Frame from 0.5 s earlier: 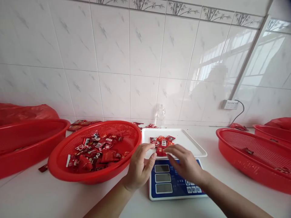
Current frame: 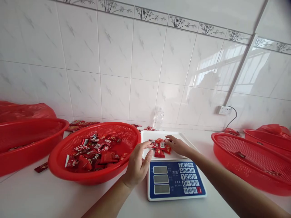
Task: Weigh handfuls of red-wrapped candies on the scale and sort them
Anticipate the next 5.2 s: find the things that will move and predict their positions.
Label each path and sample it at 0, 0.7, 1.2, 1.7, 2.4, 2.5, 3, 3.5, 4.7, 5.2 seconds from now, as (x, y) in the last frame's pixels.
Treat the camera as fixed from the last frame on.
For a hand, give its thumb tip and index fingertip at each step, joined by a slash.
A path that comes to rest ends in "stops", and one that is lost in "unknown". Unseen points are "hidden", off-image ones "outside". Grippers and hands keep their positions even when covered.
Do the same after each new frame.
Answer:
left hand: (150, 153)/(151, 144) (150, 154)/(152, 145) (152, 155)/(154, 147) (151, 154)/(153, 145) (153, 154)/(154, 145) (152, 154)/(154, 145) (153, 155)/(155, 146) (152, 152)/(153, 144) (152, 154)/(154, 146) (156, 158)/(158, 149)
right hand: (165, 140)/(165, 138) (150, 152)/(150, 140) (153, 149)/(152, 137) (149, 149)/(150, 138) (152, 141)/(155, 141) (154, 139)/(156, 139) (160, 132)/(162, 134) (158, 141)/(160, 143) (148, 141)/(149, 133) (161, 147)/(156, 144)

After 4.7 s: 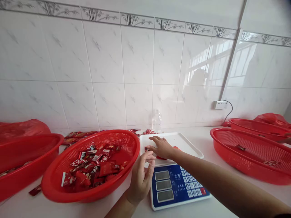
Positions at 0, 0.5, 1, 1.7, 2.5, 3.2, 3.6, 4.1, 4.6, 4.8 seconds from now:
handful of red-wrapped candies: (160, 154) (159, 151) (161, 148) (155, 148) (178, 128) (242, 134) (238, 140) hidden hidden hidden
left hand: (151, 161)/(152, 152) (155, 165)/(156, 155) (155, 166)/(158, 156) (157, 167)/(159, 157) (157, 166)/(159, 157) (158, 163)/(159, 154) (158, 163)/(158, 154) (157, 165)/(160, 158) (158, 167)/(160, 159) (160, 172)/(163, 164)
right hand: (147, 146)/(148, 138) (160, 152)/(155, 148) (169, 144)/(170, 141) (151, 152)/(151, 145) (175, 123)/(176, 126) (240, 127)/(242, 132) (233, 136)/(235, 138) (226, 138)/(228, 138) (197, 153)/(195, 149) (193, 160)/(190, 160)

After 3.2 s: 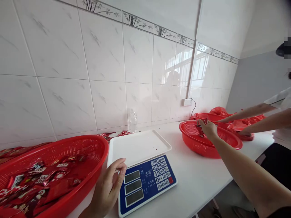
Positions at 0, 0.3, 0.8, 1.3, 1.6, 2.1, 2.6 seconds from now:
left hand: (124, 172)/(125, 161) (123, 172)/(125, 161) (123, 174)/(126, 164) (124, 176)/(127, 166) (127, 180)/(129, 171) (133, 188)/(137, 179) (82, 173)/(86, 166)
right hand: (199, 121)/(201, 125) (196, 129)/(198, 131) (191, 132)/(192, 132) (169, 150)/(168, 146) (166, 158)/(164, 159) (165, 162)/(165, 165) (166, 162)/(166, 165)

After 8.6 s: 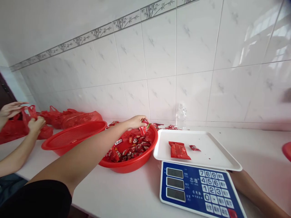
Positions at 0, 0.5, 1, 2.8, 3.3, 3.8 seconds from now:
handful of red candies with a large red packet: (145, 127) (174, 144) (177, 143) (178, 143) (178, 143) (175, 143)
left hand: (147, 126)/(149, 124) (181, 139)/(182, 140) (206, 162)/(201, 151) (174, 145)/(174, 133) (162, 156)/(162, 145) (160, 153)/(157, 141)

